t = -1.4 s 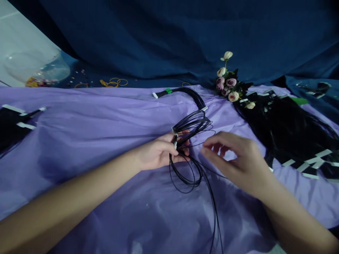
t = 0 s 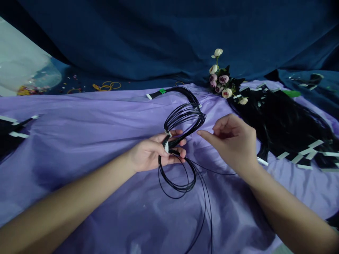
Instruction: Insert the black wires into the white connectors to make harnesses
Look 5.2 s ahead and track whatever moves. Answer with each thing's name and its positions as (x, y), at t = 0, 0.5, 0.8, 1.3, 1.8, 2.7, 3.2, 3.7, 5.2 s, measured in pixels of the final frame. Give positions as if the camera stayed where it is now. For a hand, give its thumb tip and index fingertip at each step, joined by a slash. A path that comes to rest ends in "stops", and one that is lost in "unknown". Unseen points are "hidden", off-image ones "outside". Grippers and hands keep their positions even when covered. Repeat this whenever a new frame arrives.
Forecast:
left hand: (167, 157)/(183, 133) (165, 154)/(179, 132) (165, 155)/(180, 131) (166, 155)/(181, 133) (166, 158)/(182, 134) (166, 158)/(181, 134) (166, 159)/(182, 135) (165, 157)/(180, 133) (181, 164)/(185, 143)
right hand: (200, 133)/(215, 133) (198, 161)/(195, 161) (197, 155)/(193, 158) (200, 150)/(194, 153) (197, 149)/(196, 153) (192, 146)/(194, 152) (197, 141)/(197, 144) (230, 112)/(222, 114) (185, 150)/(188, 154)

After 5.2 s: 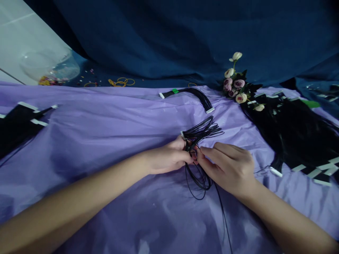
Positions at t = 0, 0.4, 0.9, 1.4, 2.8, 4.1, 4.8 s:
looped black wire harness with white connectors: (192, 147) (192, 149) (192, 149) (193, 149) (192, 149) (191, 148) (189, 141)
left hand: (196, 166)/(200, 144) (193, 166)/(200, 142) (195, 166)/(199, 141) (196, 167)/(199, 143) (196, 166)/(195, 150) (186, 158)/(200, 141) (181, 152)/(197, 130)
right hand: (200, 151)/(203, 156) (198, 154)/(199, 155) (201, 148)/(195, 143) (199, 146)/(195, 143) (200, 145)/(194, 141) (222, 125)/(222, 125) (225, 162)/(228, 167)

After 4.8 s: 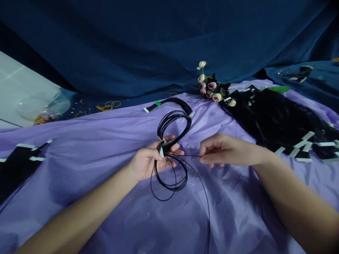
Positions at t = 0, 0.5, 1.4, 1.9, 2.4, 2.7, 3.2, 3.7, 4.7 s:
looped black wire harness with white connectors: (168, 149) (168, 151) (172, 154) (174, 156) (174, 156) (175, 157) (175, 158) (170, 150) (169, 150)
left hand: (162, 161)/(174, 138) (162, 164)/(174, 140) (169, 166)/(177, 146) (173, 169)/(179, 151) (178, 169)/(180, 150) (178, 170)/(178, 152) (176, 171)/(177, 152) (165, 159)/(172, 140) (169, 159)/(173, 140)
right hand: (200, 162)/(206, 166) (201, 151)/(203, 153) (197, 147)/(194, 145) (185, 150)/(183, 154) (183, 150)/(181, 156) (181, 151)/(179, 149) (181, 148)/(175, 148) (189, 156)/(188, 159) (230, 115)/(221, 118)

